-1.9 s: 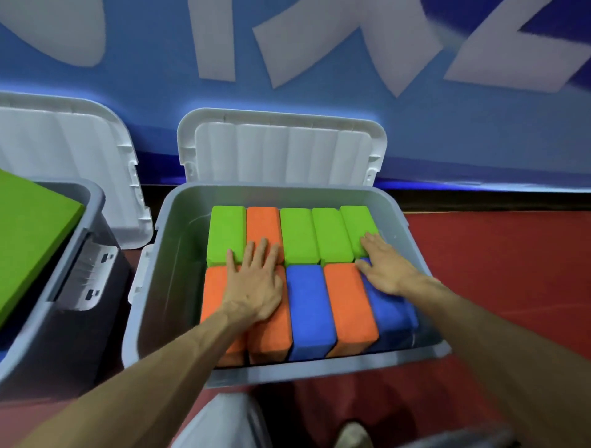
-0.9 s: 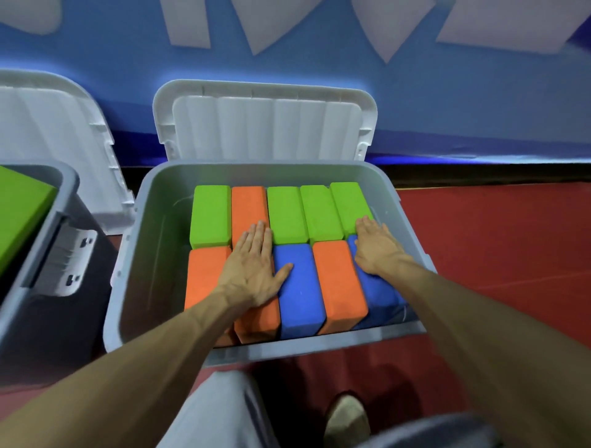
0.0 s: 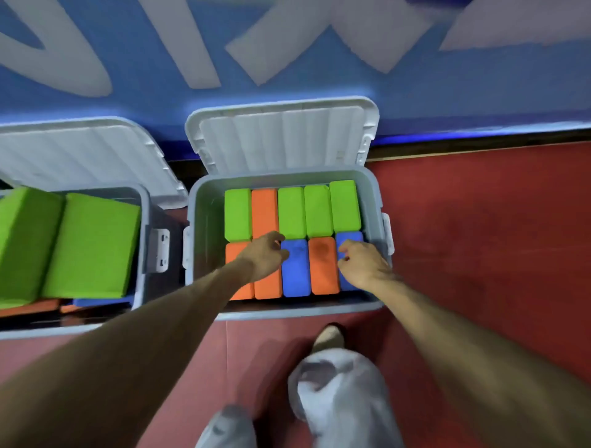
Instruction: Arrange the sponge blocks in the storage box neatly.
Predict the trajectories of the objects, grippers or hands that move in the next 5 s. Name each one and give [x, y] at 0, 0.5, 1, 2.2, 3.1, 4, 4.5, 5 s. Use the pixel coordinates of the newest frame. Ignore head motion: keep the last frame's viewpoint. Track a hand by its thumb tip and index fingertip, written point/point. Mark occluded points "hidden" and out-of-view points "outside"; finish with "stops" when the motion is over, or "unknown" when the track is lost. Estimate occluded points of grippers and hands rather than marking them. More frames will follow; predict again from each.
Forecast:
green sponge block: [23, 245] [23, 245] [23, 245] [52, 250] [129, 237] [121, 233] [212, 226] [217, 235]
green sponge block: [92, 246] [92, 246] [92, 246] [92, 246] [45, 234] [33, 221] [67, 223] [100, 225]
left hand: [284, 251]/[283, 241] outside unknown
right hand: [343, 258]/[340, 253] [71, 233]/[94, 228] outside outside/[50, 229] [106, 238]/[112, 237] [70, 224]/[84, 233] [138, 203]/[169, 213] [168, 222]/[202, 217]

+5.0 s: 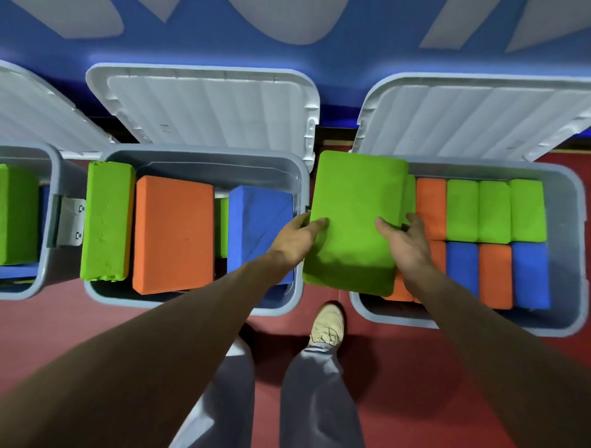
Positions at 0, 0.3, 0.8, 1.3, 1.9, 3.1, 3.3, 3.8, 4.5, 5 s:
green sponge block: [280, 211] [299, 216] stops
green sponge block with ragged edge: [108, 221] [108, 221] [108, 221] [106, 213] [85, 225] outside outside [33, 205] [82, 188] [82, 188]
orange sponge block: [175, 235] [175, 235] [175, 235] [184, 229] [196, 226] [71, 185] [56, 172] [53, 176] [43, 174] [43, 174]
blue sponge block: hidden hidden hidden hidden [110, 252] [110, 252] [110, 252] [110, 252] [154, 229] [158, 234]
left hand: [324, 220]/[320, 218] [248, 199]/[255, 203] [112, 221]/[123, 215] [117, 241]/[89, 229] [76, 240]/[56, 219] outside/[8, 224] outside/[1, 217] [6, 248]/[5, 239] [178, 262]/[146, 253] [177, 268]/[145, 254]
right hand: [374, 219]/[397, 213] [366, 199]/[386, 176] [190, 217]/[195, 205] [127, 250]/[188, 217] [176, 235]/[176, 195] [52, 181]/[51, 191] [36, 169]/[35, 177] [49, 176]/[84, 164] [227, 249]/[268, 233] [225, 264]/[261, 224]

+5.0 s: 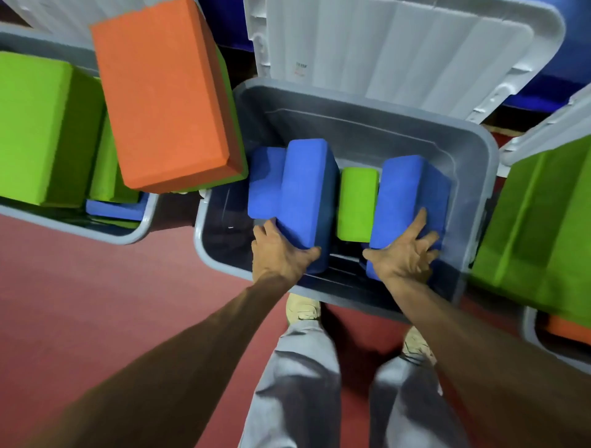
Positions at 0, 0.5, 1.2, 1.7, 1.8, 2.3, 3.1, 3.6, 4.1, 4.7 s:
blue sponge block: [307, 201] [296, 167] [291, 189] [276, 173] [278, 172] [255, 196] [249, 186] stops
blue sponge block: [408, 211] [430, 168] [465, 236] [338, 192] [328, 191] [313, 191] [307, 197] stops
green sponge block: [357, 204] [357, 204] [357, 204] [357, 204] [357, 204] [357, 204] [361, 208] [358, 217] [356, 228] [360, 217]
blue sponge block: hidden [410, 260] [410, 260] [410, 260] [410, 260] [410, 260] [441, 289] [381, 277] [377, 283] [397, 253]
left hand: [318, 247]/[273, 222] [305, 229]/[253, 189] [313, 248]/[250, 201] [291, 224]/[237, 186] [285, 223]/[236, 184] [289, 262]/[306, 228] [376, 226]/[380, 207] [355, 239]/[378, 197] [350, 240]/[363, 191] [381, 222]/[354, 188]
right hand: [362, 252]/[422, 212] [402, 207]/[456, 185] [451, 272]/[481, 245] [314, 235]/[364, 205] [312, 243]/[352, 209] [357, 257]/[351, 241] [393, 246]/[408, 224] [360, 268]/[397, 220] [385, 238]/[421, 215] [386, 212]/[428, 187]

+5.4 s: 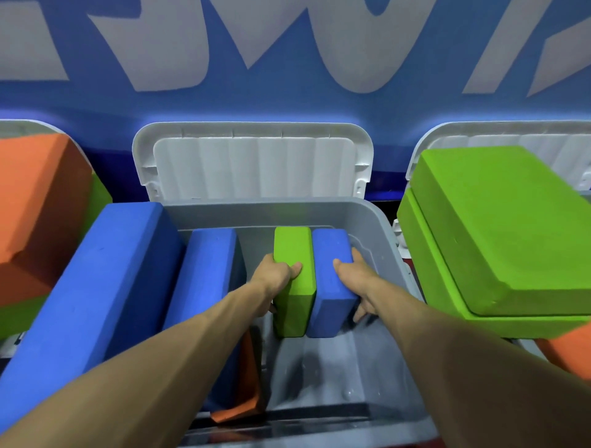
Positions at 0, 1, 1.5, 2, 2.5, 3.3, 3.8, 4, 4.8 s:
blue sponge block: [97, 296] [97, 296] [116, 328] [145, 314] [124, 316] [161, 279] [150, 282] [149, 281] [151, 300]
blue sponge block: [208, 286] [208, 286] [208, 315] [243, 309] [215, 315] [225, 287] [233, 268] [248, 270] [259, 294]
green sponge block: [294, 279] [295, 289] [250, 327] stops
blue sponge block: [331, 279] [335, 290] [305, 318] stops
left hand: [300, 262]/[287, 261] [284, 256]/[286, 240] [135, 253]/[155, 222] [156, 272]/[139, 226] [149, 274]/[124, 216] [191, 237]/[170, 194] [184, 241]/[163, 197] [187, 238]/[181, 213] [212, 270]/[212, 223]
right hand: [330, 260]/[342, 252] [330, 250]/[336, 238] [171, 277]/[231, 255] [221, 291]/[234, 242] [185, 376]/[213, 255] [213, 281]/[227, 234] [232, 254]/[224, 202] [258, 264]/[235, 213] [255, 263]/[266, 239]

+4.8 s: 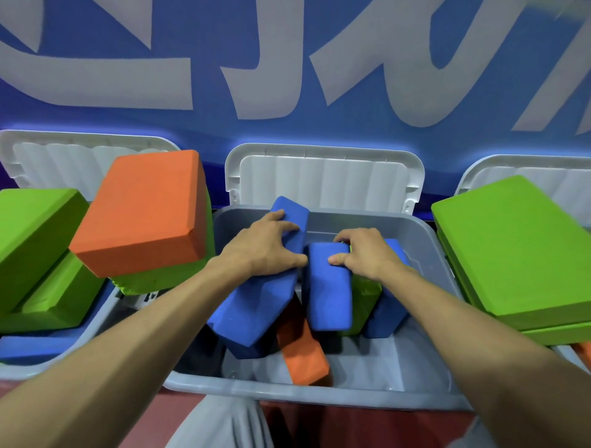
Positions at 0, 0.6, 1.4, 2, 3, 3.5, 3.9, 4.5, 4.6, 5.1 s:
blue sponge block: [261, 275] [308, 293] [296, 302] [362, 242] [397, 329] [355, 318] stops
blue sponge block: [329, 285] [338, 268] [320, 259] [320, 259] [321, 271] [321, 254] [337, 252] [335, 255] stops
green sponge block: [363, 297] [363, 297] [363, 297] [363, 297] [363, 297] [368, 260] [377, 264] [368, 263] stops
blue sponge block: [390, 291] [390, 291] [390, 291] [390, 291] [390, 291] [399, 282] [405, 278] [397, 277] stops
left hand: [305, 258]/[302, 224] [322, 247]/[307, 241] [294, 266]/[276, 241] [328, 190]/[337, 225] [337, 294]/[341, 300] [331, 268]/[310, 277] [335, 270]/[327, 259] [333, 266]/[324, 254] [330, 267]/[319, 255] [334, 266]/[323, 258]
right hand: [327, 260]/[334, 242] [339, 271]/[345, 241] [305, 313]/[298, 265] [369, 155]/[397, 196] [408, 263]/[398, 274] [407, 276]/[399, 277] [396, 274]/[386, 268] [391, 285]/[404, 250] [386, 286]/[413, 258] [381, 282]/[404, 273]

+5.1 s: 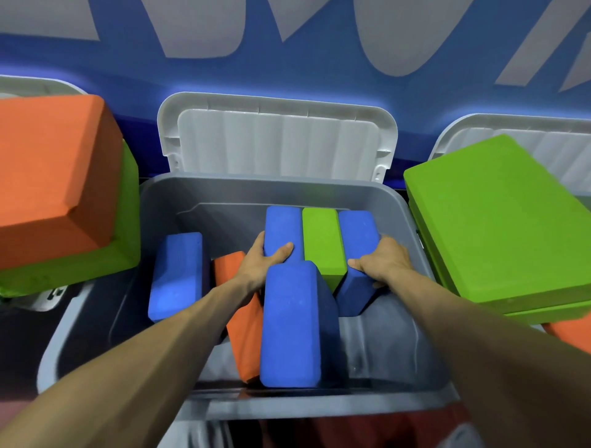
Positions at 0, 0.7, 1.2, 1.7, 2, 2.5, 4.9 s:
green sponge block: [503, 222] [503, 222] [503, 222] [503, 222] [503, 222] [503, 222] [290, 190]
blue sponge block: [297, 323] [303, 335] [358, 329] [368, 334] [372, 337] [356, 330] [358, 322]
blue sponge block: [284, 236] [245, 280] stops
green sponge block: [323, 245] [302, 267] stops
blue sponge block: [358, 259] [352, 273] stops
orange sponge block: [242, 316] [242, 316] [242, 316] [242, 316] [242, 316] [242, 316] [228, 314]
left hand: [293, 244]/[283, 234] [297, 272]/[290, 270] [380, 296]/[350, 277] [395, 318]/[354, 289] [383, 318]/[357, 293] [342, 287]/[323, 263] [222, 322]/[237, 309]
right hand: [346, 261]/[372, 249] [310, 276]/[314, 264] [375, 252]/[373, 264] [383, 269]/[386, 270] [391, 267]/[393, 284] [370, 216]/[367, 203] [299, 125]/[344, 114]

